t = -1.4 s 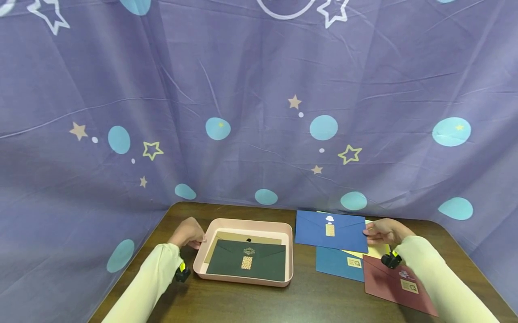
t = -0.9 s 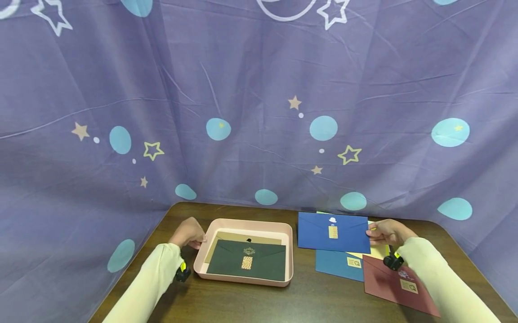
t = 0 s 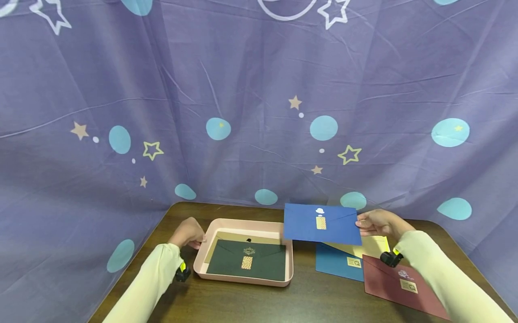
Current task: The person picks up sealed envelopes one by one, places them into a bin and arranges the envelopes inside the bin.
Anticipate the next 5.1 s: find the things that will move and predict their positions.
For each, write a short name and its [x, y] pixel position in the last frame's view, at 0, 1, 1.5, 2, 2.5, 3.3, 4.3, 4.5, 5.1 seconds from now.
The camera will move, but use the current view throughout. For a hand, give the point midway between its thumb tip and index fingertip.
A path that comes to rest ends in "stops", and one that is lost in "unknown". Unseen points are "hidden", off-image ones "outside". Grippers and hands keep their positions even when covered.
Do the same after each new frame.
royal blue envelope: [321, 223] [303, 242] [288, 241] [274, 240] [262, 242] [248, 244] [242, 247] stops
right hand: [349, 224] [329, 228] [315, 229] [300, 230] [288, 234] [274, 238] [271, 240] [271, 241] [269, 244]

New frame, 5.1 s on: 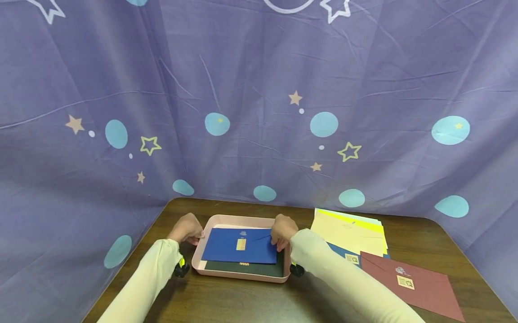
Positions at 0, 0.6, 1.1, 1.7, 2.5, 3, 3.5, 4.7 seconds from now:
right hand: [268, 241] [268, 243] [268, 244] [269, 242] [284, 228] [332, 230] [377, 242] [404, 264]

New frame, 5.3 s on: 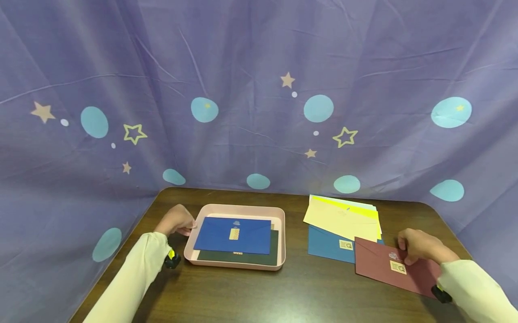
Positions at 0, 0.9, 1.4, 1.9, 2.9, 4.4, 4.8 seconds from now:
maroon envelope: [399, 267] [401, 272] [401, 270] [401, 268] [378, 247] [324, 228] [308, 224]
right hand: [400, 256] [400, 257] [404, 255] [407, 252] [385, 233] [329, 206] [317, 204]

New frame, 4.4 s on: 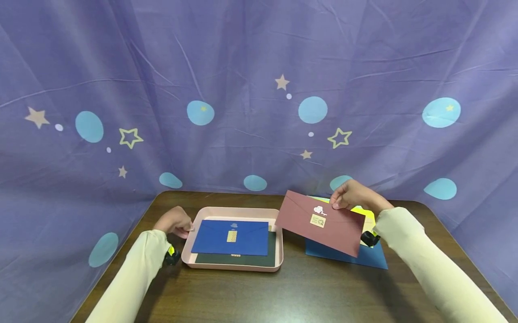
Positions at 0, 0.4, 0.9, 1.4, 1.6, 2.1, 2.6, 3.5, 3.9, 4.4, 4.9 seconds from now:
maroon envelope: [320, 222] [308, 219] [289, 222] [274, 228] [269, 229] [256, 228] [246, 230] [239, 235] [239, 238] stops
right hand: [325, 206] [314, 204] [295, 205] [279, 210] [274, 212] [262, 213] [251, 214] [245, 219] [244, 221] stops

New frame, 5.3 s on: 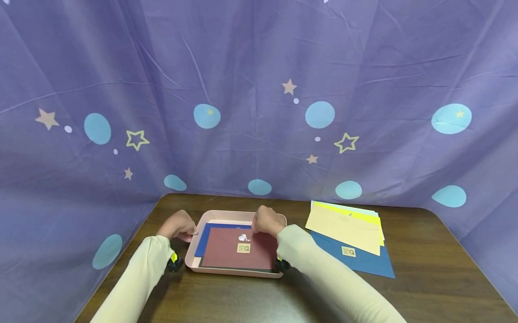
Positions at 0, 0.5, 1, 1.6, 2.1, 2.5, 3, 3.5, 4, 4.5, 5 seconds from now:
right hand: [250, 230] [250, 229] [250, 228] [269, 211] [315, 204] [350, 214] [369, 229] [368, 231] [369, 234] [369, 231] [373, 232]

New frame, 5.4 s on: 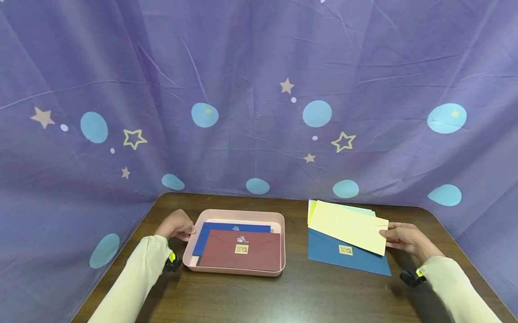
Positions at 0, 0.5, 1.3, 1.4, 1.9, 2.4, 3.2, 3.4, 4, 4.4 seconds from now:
cream envelope: [348, 226] [348, 227] [329, 228] [322, 228] [298, 230] [284, 232] [266, 234] [263, 233] [253, 230] [247, 229]
right hand: [373, 231] [374, 232] [360, 225] [353, 223] [327, 220] [309, 221] [289, 223] [288, 223] [277, 224] [272, 224]

